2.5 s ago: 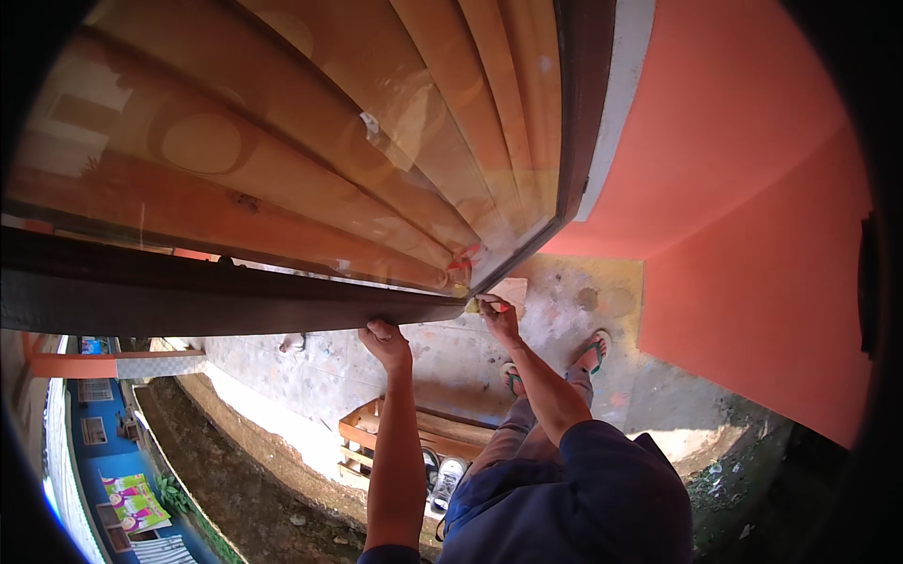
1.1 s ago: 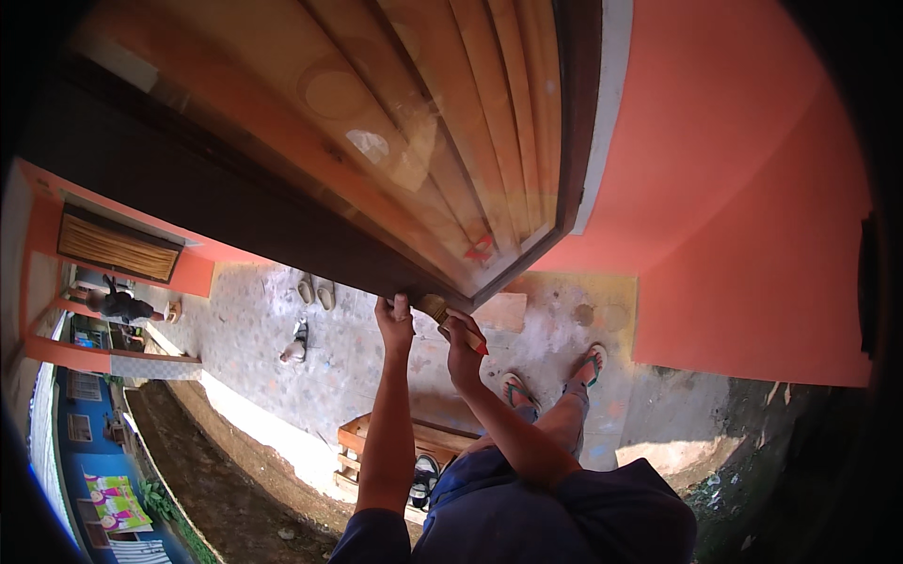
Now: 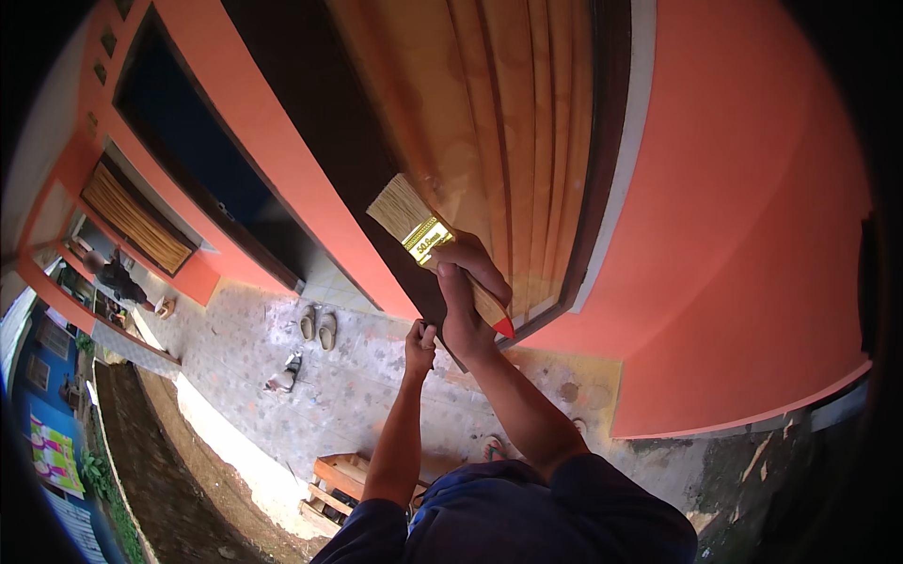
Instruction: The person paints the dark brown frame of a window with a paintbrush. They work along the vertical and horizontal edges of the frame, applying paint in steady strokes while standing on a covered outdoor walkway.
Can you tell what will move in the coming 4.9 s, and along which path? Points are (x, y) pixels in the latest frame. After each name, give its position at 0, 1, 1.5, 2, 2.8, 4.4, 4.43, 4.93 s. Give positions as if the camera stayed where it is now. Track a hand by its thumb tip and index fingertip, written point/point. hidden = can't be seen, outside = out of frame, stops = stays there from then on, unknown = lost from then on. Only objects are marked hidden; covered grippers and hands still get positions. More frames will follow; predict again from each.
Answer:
paintbrush with red-tipped wooden handle: (440, 254) (472, 332) (428, 238) (498, 381) (503, 415) (483, 366) (503, 360) (504, 361)
glass window sash with dark brown frame: (466, 141) (501, 115) (495, 114) (496, 149) (482, 206) (463, 249) (465, 248) (484, 239)
left hand: (434, 323)/(431, 336) (441, 310)/(440, 320) (441, 315)/(438, 326) (447, 323)/(443, 332) (438, 354)/(440, 350) (408, 312)/(413, 325) (408, 313)/(413, 326) (403, 317)/(406, 318)
right hand: (441, 273)/(435, 265) (472, 334)/(470, 334) (428, 254)/(414, 242) (494, 376)/(489, 378) (502, 408)/(504, 405) (479, 368)/(477, 363) (500, 359)/(499, 354) (503, 356)/(502, 353)

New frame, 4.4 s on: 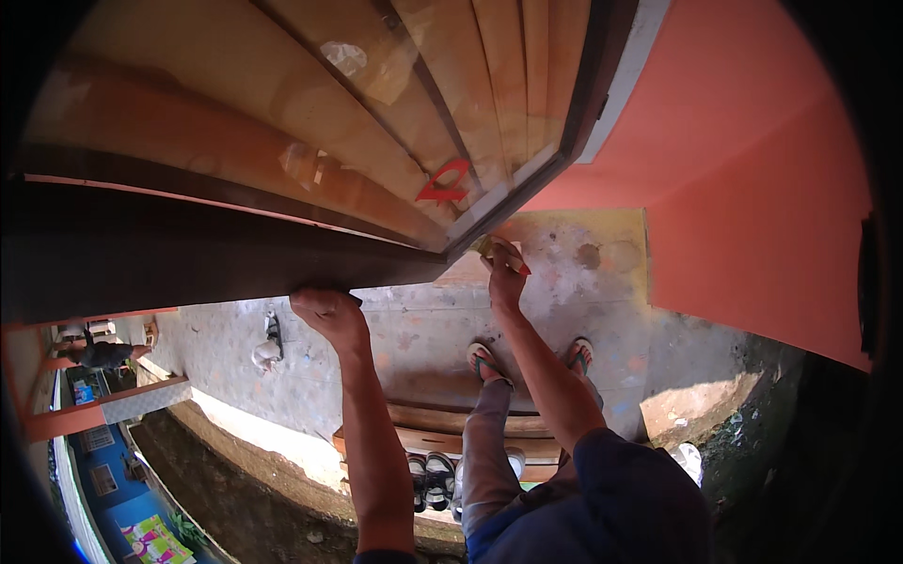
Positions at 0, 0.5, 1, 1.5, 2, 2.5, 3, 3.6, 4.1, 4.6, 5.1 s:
paintbrush with red-tipped wooden handle: (499, 255) (502, 252) (534, 218) (564, 194) (594, 163) (591, 175) (604, 157) (630, 280) (647, 380) (646, 395) (621, 426)
folded piece of sandpaper: (348, 299) (355, 297) (341, 287) (339, 282) (339, 297) (328, 283) (326, 292) (448, 349) (584, 412) (635, 456) (636, 455)
glass window sash with dark brown frame: (325, 113) (344, 80) (351, 61) (349, 41) (319, 27) (345, 28) (328, 33) outside stops
left hand: (291, 293)/(327, 289) (296, 293)/(315, 273) (280, 282)/(292, 267) (277, 279)/(286, 260) (283, 292)/(285, 273) (264, 279)/(264, 254) (263, 280)/(267, 253) (420, 306)/(417, 302) (588, 397)/(593, 376) (655, 428)/(657, 411) (634, 444)/(642, 410)
right hand: (496, 256)/(491, 247) (498, 246)/(496, 241) (535, 205)/(535, 201) (570, 179)/(570, 176) (588, 158)/(587, 152) (590, 164)/(589, 160) (614, 158)/(611, 149) (639, 278)/(629, 266) (648, 383)/(645, 378) (647, 399)/(640, 373) (629, 466)/(644, 429)

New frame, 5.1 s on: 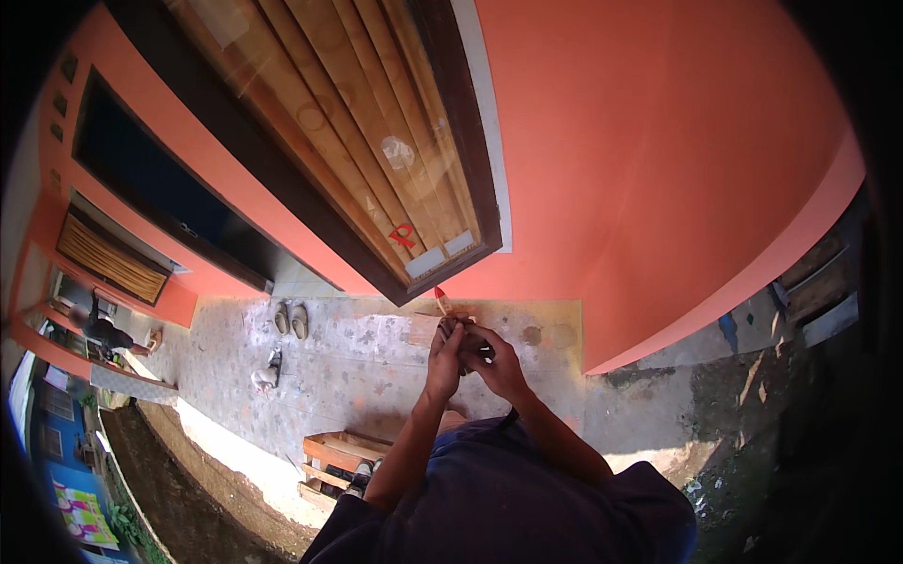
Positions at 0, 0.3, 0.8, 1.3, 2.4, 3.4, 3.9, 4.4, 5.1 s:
paintbrush with red-tipped wooden handle: (449, 316) (448, 320) (446, 324) (414, 302) hidden hidden hidden hidden hidden
folded piece of sandpaper: (467, 345) (465, 349) (466, 339) (443, 307) (491, 254) (490, 212) (457, 125) (467, 168) (455, 131)
glass window sash with dark brown frame: (353, 120) (353, 120) (353, 120) (353, 120) (327, 96) (303, 103) (311, 95) (325, 100) (328, 102)
left hand: (456, 325)/(464, 316) (458, 335)/(464, 324) (457, 342)/(458, 332) (422, 308)/(424, 306) (287, 235)/(292, 232) (328, 260)/(337, 267) (307, 244)/(315, 245) stops
right hand: (465, 355)/(467, 328) (473, 349)/(469, 335) (464, 347)/(471, 333) (437, 313)/(445, 303) (491, 252)/(495, 246) (489, 218)/(492, 208) (460, 128)/(460, 116) (467, 169)/(466, 159) (454, 137)/(453, 126)

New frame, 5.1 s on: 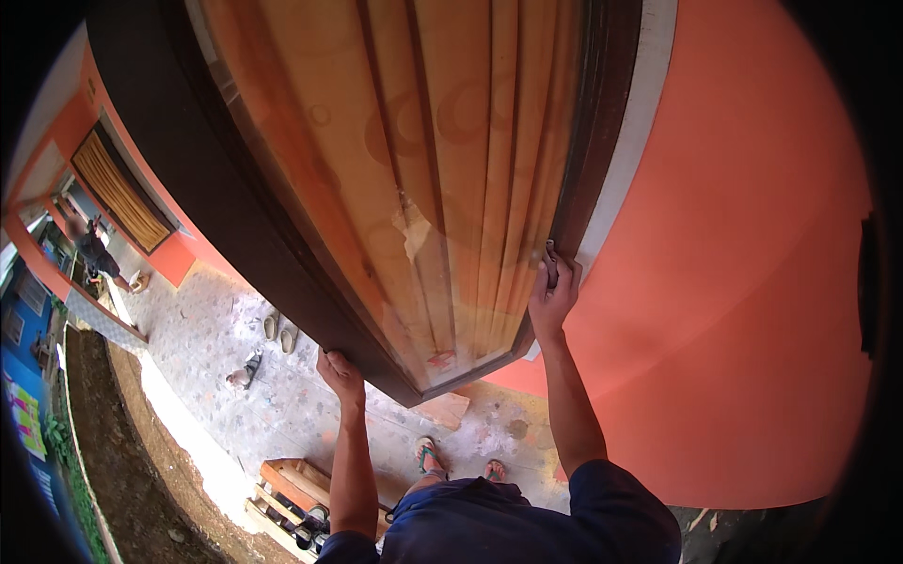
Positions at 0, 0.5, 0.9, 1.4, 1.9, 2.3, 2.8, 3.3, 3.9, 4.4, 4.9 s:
folded piece of sandpaper: (550, 265) (528, 410) (552, 449) (532, 367) (534, 326) (527, 312) (524, 305) (527, 280) (531, 298) (539, 301) (529, 311)
glass window sash with dark brown frame: (402, 162) (423, 156) (446, 153) (402, 211) (434, 252) (433, 288) (429, 262) (421, 263) (417, 264) (429, 262) (423, 268)
left hand: (330, 349)/(338, 335) (337, 352)/(347, 338) (350, 363)/(361, 350) (365, 371)/(361, 370) (336, 375)/(329, 368) (344, 369)/(339, 347) (354, 364)/(347, 350) (366, 378)/(358, 371) (363, 379)/(352, 367) (371, 375)/(362, 363) (366, 377)/(355, 366)
right hand: (545, 270)/(551, 259) (526, 406)/(531, 408) (543, 447)/(549, 451) (530, 361)/(539, 361) (529, 334)/(537, 322) (514, 323)/(531, 306) (510, 324)/(529, 302) (508, 302)/(528, 282) (511, 314)/(536, 293) (529, 302)/(539, 297) (524, 311)/(533, 309)

